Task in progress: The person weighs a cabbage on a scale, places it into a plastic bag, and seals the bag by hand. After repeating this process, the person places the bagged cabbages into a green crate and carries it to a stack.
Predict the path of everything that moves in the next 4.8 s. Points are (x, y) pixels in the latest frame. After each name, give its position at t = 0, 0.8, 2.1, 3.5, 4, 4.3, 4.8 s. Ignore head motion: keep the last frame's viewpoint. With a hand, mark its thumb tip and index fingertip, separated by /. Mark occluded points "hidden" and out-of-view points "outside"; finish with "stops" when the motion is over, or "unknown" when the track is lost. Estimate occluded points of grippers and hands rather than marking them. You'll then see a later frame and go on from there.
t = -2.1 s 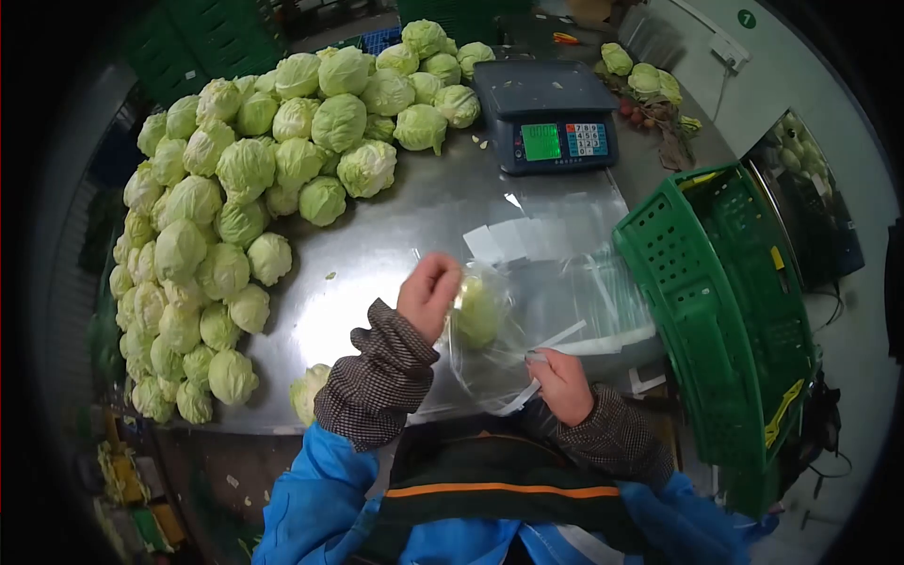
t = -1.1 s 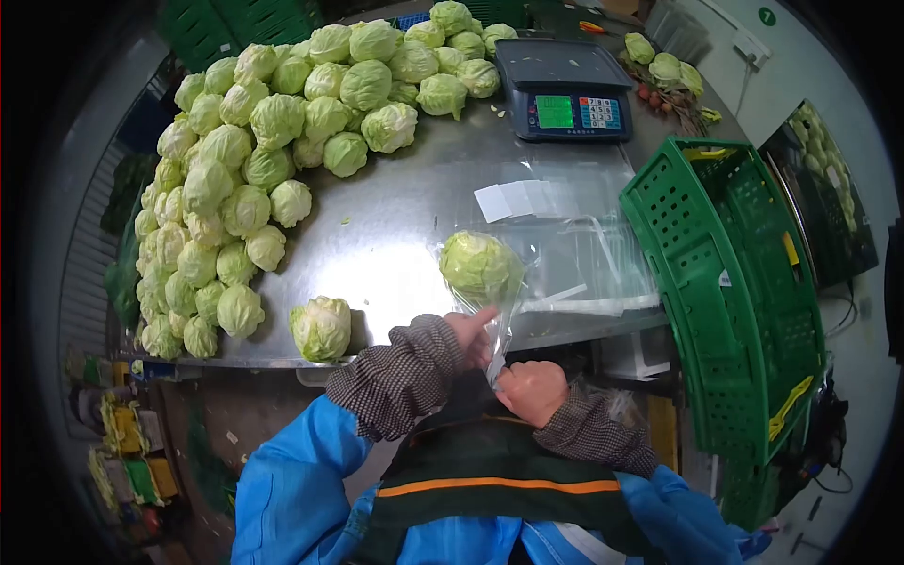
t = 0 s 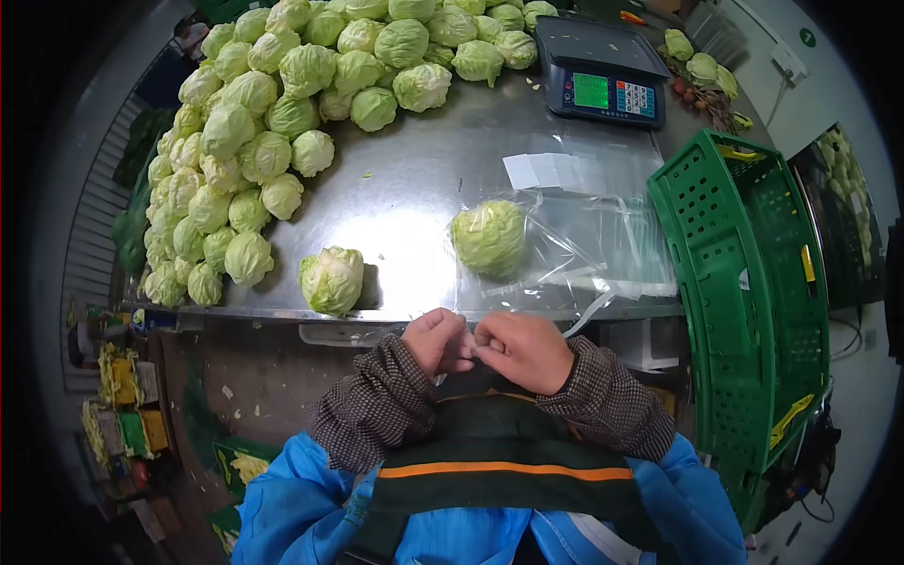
green cabbage: (489, 237) (489, 237) (476, 243) (493, 152) (779, 199) (757, 179) hidden
clear plastic bag: (508, 264) (520, 252) (475, 244) (493, 155) (781, 202) (758, 178) hidden
left hand: (462, 317)/(462, 329) (426, 296)/(422, 302) (443, 234)/(434, 219) (443, 113)/(488, 124) (800, 155)/(789, 182) (812, 195)/(801, 193) (488, 48)/(477, 41)
right hand: (484, 352)/(488, 339) (634, 337)/(650, 304) (522, 223)/(529, 223) (549, 131)/(553, 113) (787, 203)/(772, 199) (767, 202)/(753, 201) (695, 55)/(696, 59)

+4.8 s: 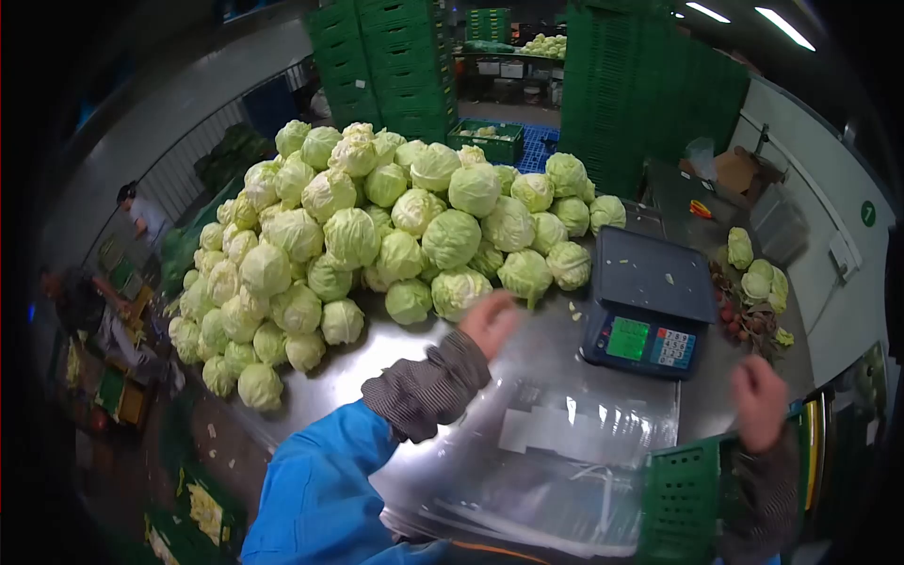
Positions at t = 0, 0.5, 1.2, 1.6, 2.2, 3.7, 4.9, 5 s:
green cabbage: (452, 239) (457, 238) (552, 403) (574, 560) (524, 528) (457, 468) stops
clear plastic bag: hidden hidden hidden (509, 458) (500, 492) (474, 511) (429, 507) (428, 509)
left hand: (518, 319)/(512, 298) (440, 207)/(435, 215) (480, 410)/(488, 389) (497, 509)/(503, 499) (503, 498)/(501, 498) (394, 489)/(406, 499) (399, 526)/(400, 537) (397, 526)/(398, 536)
right hand: (736, 373)/(738, 369) (459, 231)/(493, 240) (606, 402)/(569, 387) (621, 560)/(589, 538) (559, 526)/(551, 519) outside (387, 562)/(394, 559) outside

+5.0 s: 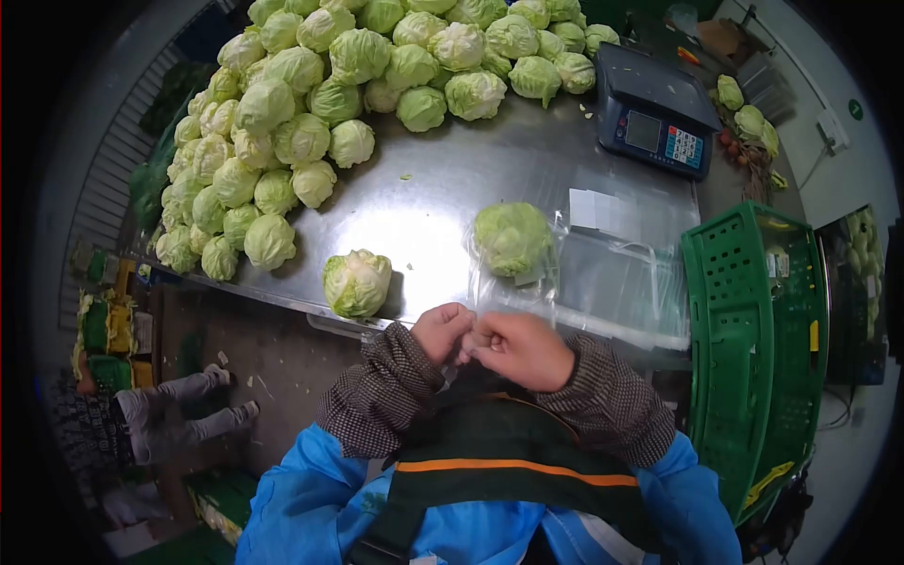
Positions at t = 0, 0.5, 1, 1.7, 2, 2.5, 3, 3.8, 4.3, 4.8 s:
green cabbage: (511, 239) (511, 239) (511, 239) (519, 210) (510, 226) (520, 223) (797, 302) (783, 312) stops
clear plastic bag: (511, 267) (500, 284) (501, 275) (516, 222) (511, 234) (516, 231) (793, 307) (782, 315) stops
left hand: (471, 312)/(472, 328) (453, 330)/(452, 330) (434, 307)/(436, 300) (442, 174)/(448, 187) (458, 193)/(456, 205) (486, 195)/(496, 199) (825, 257)/(796, 276) (804, 291)/(810, 266) (430, 54)/(436, 76) (445, 35)/(470, 51)
right hand: (482, 360)/(491, 353) (661, 445)/(674, 437) (575, 279)/(574, 273) (590, 202)/(586, 216) (576, 215)/(575, 222) (590, 222)/(587, 216) (835, 341)/(803, 333) (808, 308)/(811, 309) (475, 47)/(507, 17) (464, 36)/(489, 10)

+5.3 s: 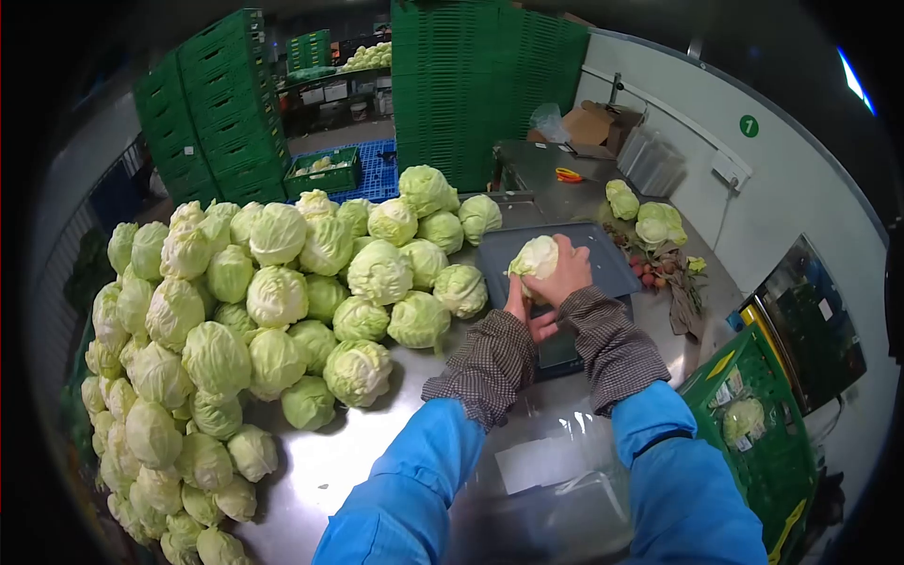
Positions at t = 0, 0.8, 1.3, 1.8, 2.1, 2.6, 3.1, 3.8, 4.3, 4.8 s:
pale whitish cabbage: (538, 266) (528, 279) (608, 431) outside (556, 560) (507, 529) (504, 525) (520, 563) stops
clear plastic bag: hidden hidden hidden (509, 506) (520, 520) (484, 513) (484, 516) outside outside outside
left hand: (513, 271)/(538, 283) (492, 254)/(503, 268) (535, 493)/(531, 479) (526, 546)/(522, 544) (527, 542)/(525, 542) (467, 524)/(468, 524) (466, 521)/(466, 521) outside outside outside
right hand: (529, 280)/(559, 234) (563, 246)/(556, 275) (650, 414)/(613, 409) (625, 554)/(593, 554) (592, 549)/(573, 539) (557, 521)/(568, 507) (545, 500)/(545, 500) outside outside outside

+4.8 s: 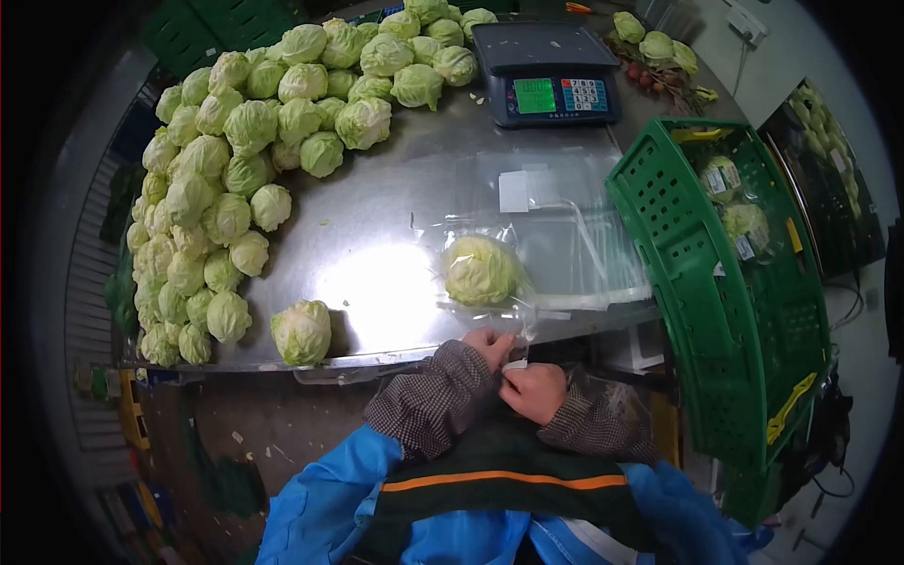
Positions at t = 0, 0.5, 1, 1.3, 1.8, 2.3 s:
clear plastic bag: (486, 287) (490, 306) (485, 307) (482, 319) (482, 321) (484, 314)
white adhesive backing strip: (514, 364) (507, 384) (543, 377) (537, 386) (537, 388) hidden
left hand: (510, 335)/(498, 349) (441, 378)/(446, 392) (444, 365)/(449, 389) (445, 375)/(444, 395) (440, 372)/(442, 393) (426, 373)/(415, 357)
right hand: (505, 384)/(516, 386) (549, 376)/(552, 386) (464, 424)/(462, 400) (471, 417)/(472, 405) (493, 426)/(500, 416) (577, 366)/(587, 332)

